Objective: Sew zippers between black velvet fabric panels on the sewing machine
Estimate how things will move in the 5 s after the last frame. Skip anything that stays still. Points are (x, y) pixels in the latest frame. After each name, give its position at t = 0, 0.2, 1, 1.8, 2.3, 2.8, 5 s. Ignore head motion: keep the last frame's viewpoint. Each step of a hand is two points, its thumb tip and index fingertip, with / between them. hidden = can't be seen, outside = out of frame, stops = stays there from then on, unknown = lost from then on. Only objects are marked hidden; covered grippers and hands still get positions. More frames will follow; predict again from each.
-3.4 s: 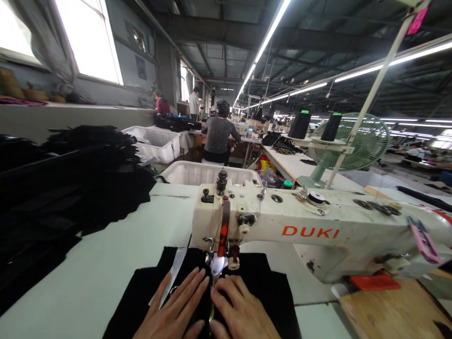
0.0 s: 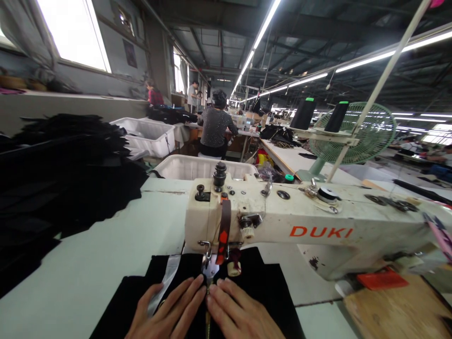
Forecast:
black velvet panel with white label and flap: hidden (152, 301) (152, 304) (157, 295) (157, 296) (161, 288) (169, 262)
black velvet panel with gold zipper: (254, 298) (255, 297) (255, 297) (257, 288) (256, 288) (256, 285) (248, 259)
right hand: (213, 323)/(207, 299) (213, 323)/(206, 300) outside/(205, 301) (209, 319)/(207, 285) (206, 320)/(204, 291) (204, 310)/(203, 284) unknown

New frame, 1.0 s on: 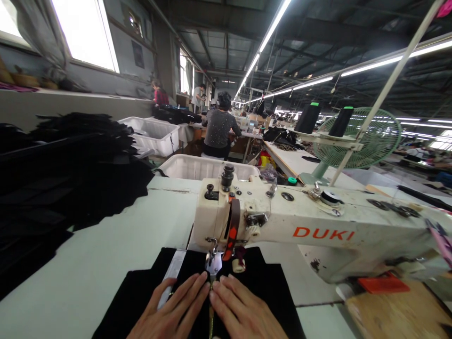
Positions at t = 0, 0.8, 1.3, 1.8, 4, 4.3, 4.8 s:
black velvet panel with white label and flap: (157, 298) (162, 289) (161, 291) (166, 283) (173, 258) (173, 258) (168, 273)
black velvet panel with gold zipper: (256, 297) (258, 287) (257, 288) (257, 285) (249, 259) (249, 259) (255, 279)
left hand: (195, 326)/(210, 292) (194, 313)/(214, 276) (195, 315)/(212, 279) (195, 307)/(213, 274) unknown
right hand: (207, 336)/(209, 296) (213, 313)/(211, 281) (210, 314)/(208, 286) (208, 305)/(208, 280) unknown

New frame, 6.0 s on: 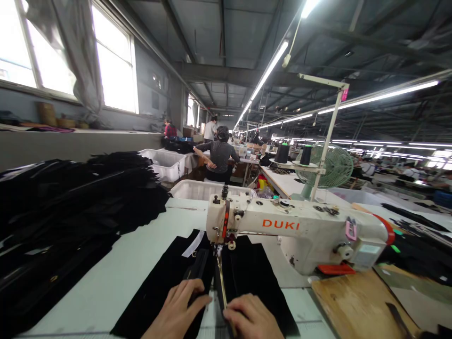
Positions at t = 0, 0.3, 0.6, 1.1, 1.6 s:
black velvet panel with white label and flap: (173, 287) (171, 286) (184, 256) (169, 303) (168, 304)
black velvet panel with gold zipper: (254, 284) (251, 291) (249, 264) (251, 303) (250, 302)
left hand: (202, 335)/(213, 300) (186, 326)/(202, 313) (195, 266)/(201, 261) outside/(215, 338) outside
right hand: (229, 322)/(222, 319) outside (246, 281)/(240, 289) outside outside

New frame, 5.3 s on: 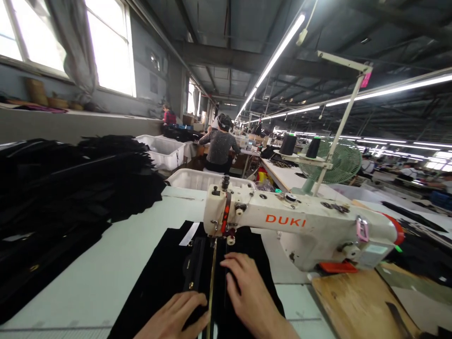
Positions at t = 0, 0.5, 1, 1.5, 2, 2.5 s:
black velvet panel with white label and flap: hidden hidden (178, 247) (181, 238) (182, 233) (182, 233)
black velvet panel with gold zipper: (244, 282) (243, 271) (241, 259) (241, 253) (240, 249) (240, 249)
right hand: (239, 271)/(226, 263) (221, 274)/(205, 259) (224, 281)/(209, 277) (221, 271)/(211, 262) (224, 267)/(214, 258) (231, 274)/(219, 257)

